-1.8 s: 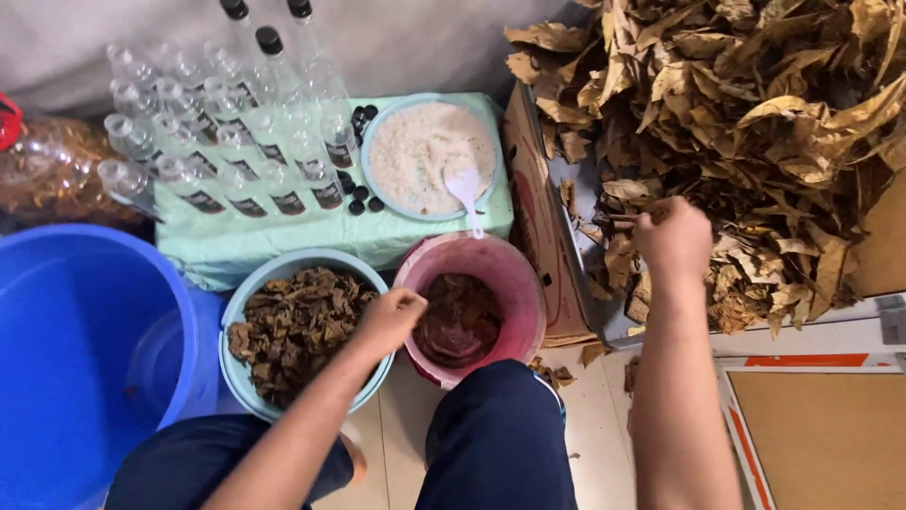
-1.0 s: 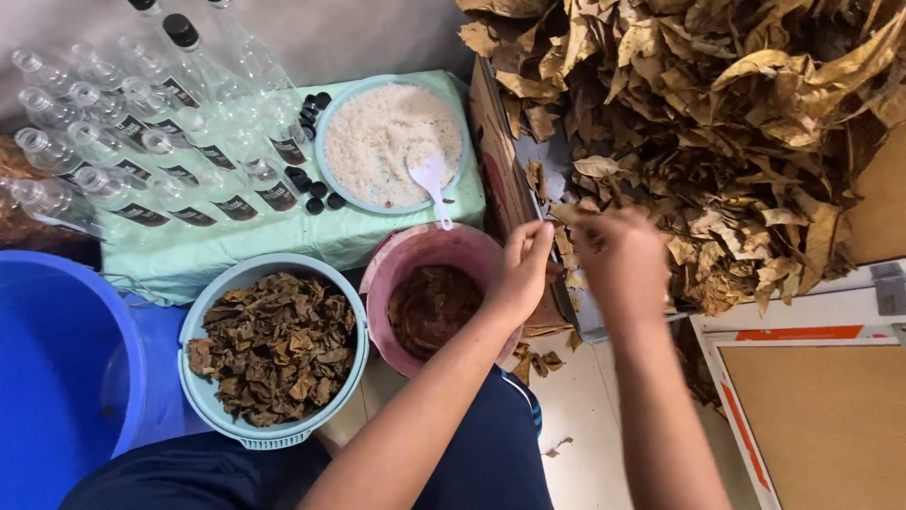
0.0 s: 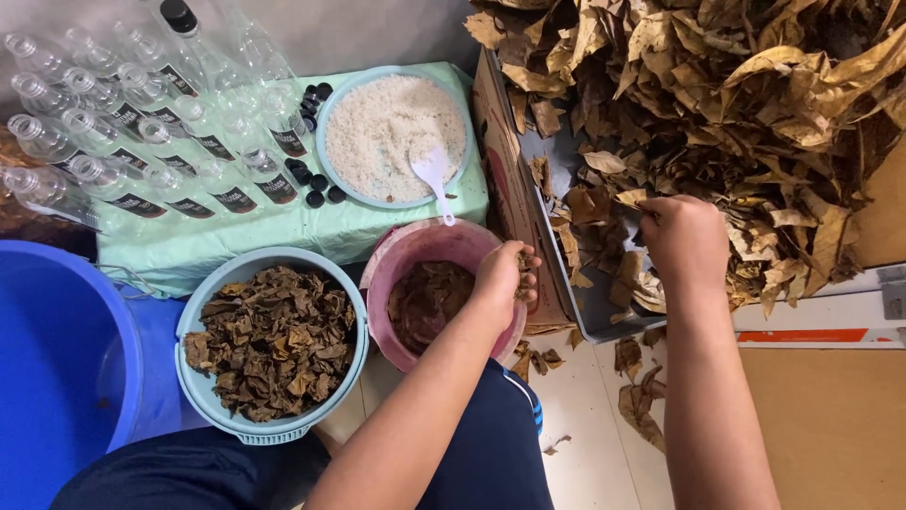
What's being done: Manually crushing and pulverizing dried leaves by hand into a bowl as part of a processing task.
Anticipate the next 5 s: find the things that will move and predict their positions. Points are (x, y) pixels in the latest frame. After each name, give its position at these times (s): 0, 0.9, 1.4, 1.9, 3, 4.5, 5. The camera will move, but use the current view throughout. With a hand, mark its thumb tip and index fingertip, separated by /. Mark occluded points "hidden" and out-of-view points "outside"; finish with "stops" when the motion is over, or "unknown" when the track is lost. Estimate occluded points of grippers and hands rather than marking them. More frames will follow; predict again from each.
handful of dried brown leaves: (525, 264) (265, 262) (184, 288) hidden hidden hidden hidden
handful of dried brown leaves: hidden hidden hidden hidden hidden (567, 211) (586, 212)
left hand: (518, 245)/(527, 250) (250, 225)/(281, 231) (111, 254)/(148, 269) (228, 252)/(210, 214) (141, 265)/(183, 235) (397, 295)/(405, 294) (485, 260)/(497, 266)
right hand: (648, 219)/(644, 208) (261, 292)/(244, 280) (195, 276)/(174, 270) (167, 254)/(180, 230) (153, 283)/(197, 268) (558, 221)/(576, 215) (591, 231)/(594, 213)

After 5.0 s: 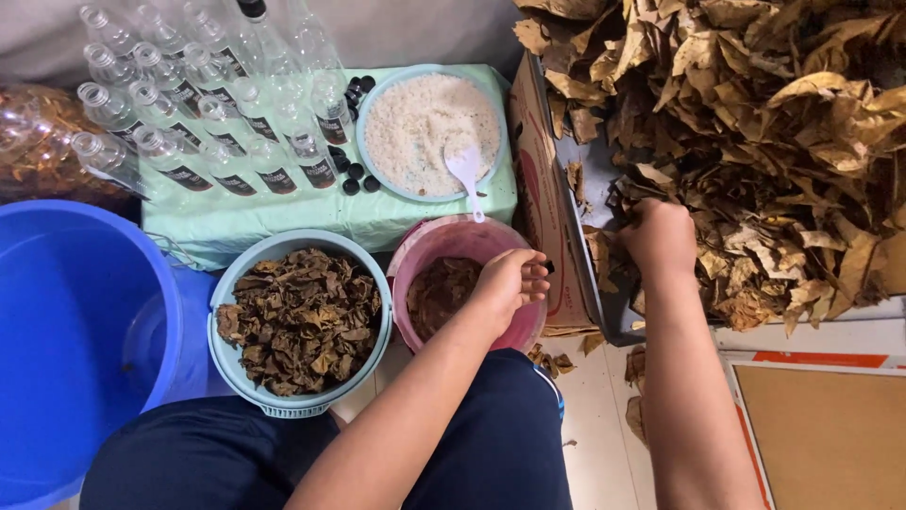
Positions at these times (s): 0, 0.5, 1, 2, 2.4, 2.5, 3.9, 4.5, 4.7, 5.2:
handful of dried brown leaves: (628, 214) (563, 267) (524, 259) (455, 245) (330, 250) (312, 253) (288, 252) hidden hidden hidden
left hand: (531, 253)/(542, 259) (543, 206)/(563, 214) (505, 221)/(517, 251) (429, 203)/(469, 216) (332, 211)/(340, 221) (319, 216)/(326, 227) (286, 231)/(283, 216) (307, 232)/(302, 197) (281, 226)/(284, 203) (260, 230)/(267, 215)
right hand: (633, 232)/(636, 216) (550, 270)/(545, 253) (636, 207)/(655, 183) (457, 273)/(453, 262) (318, 256)/(312, 248) (300, 261)/(295, 253) (271, 237)/(252, 209) (278, 217)/(271, 195) (269, 229)/(263, 212) (265, 216)/(259, 191)

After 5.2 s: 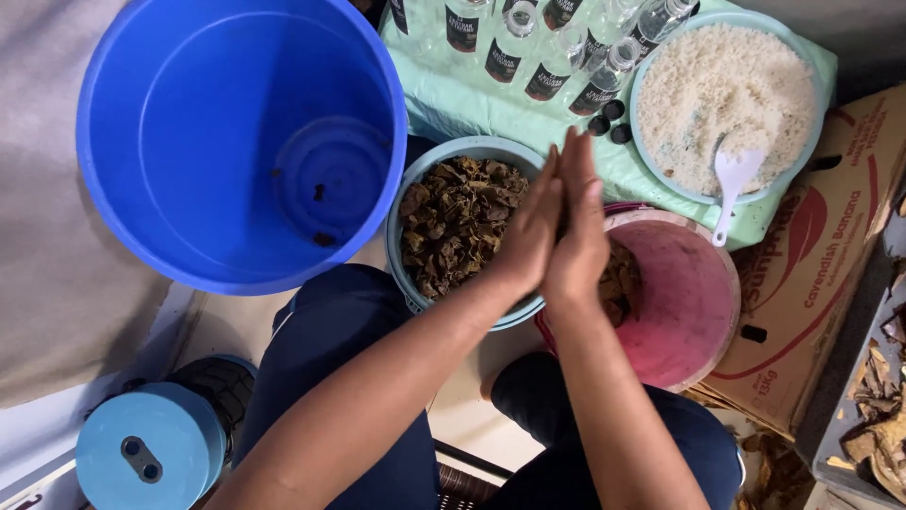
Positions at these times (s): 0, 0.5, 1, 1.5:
left hand: (541, 176)/(538, 151) (533, 140)/(529, 124) (503, 130)/(503, 123) (525, 165)/(519, 163)
right hand: (595, 183)/(580, 134) (556, 181)/(548, 142) (558, 160)/(601, 118) (524, 216)/(521, 216)

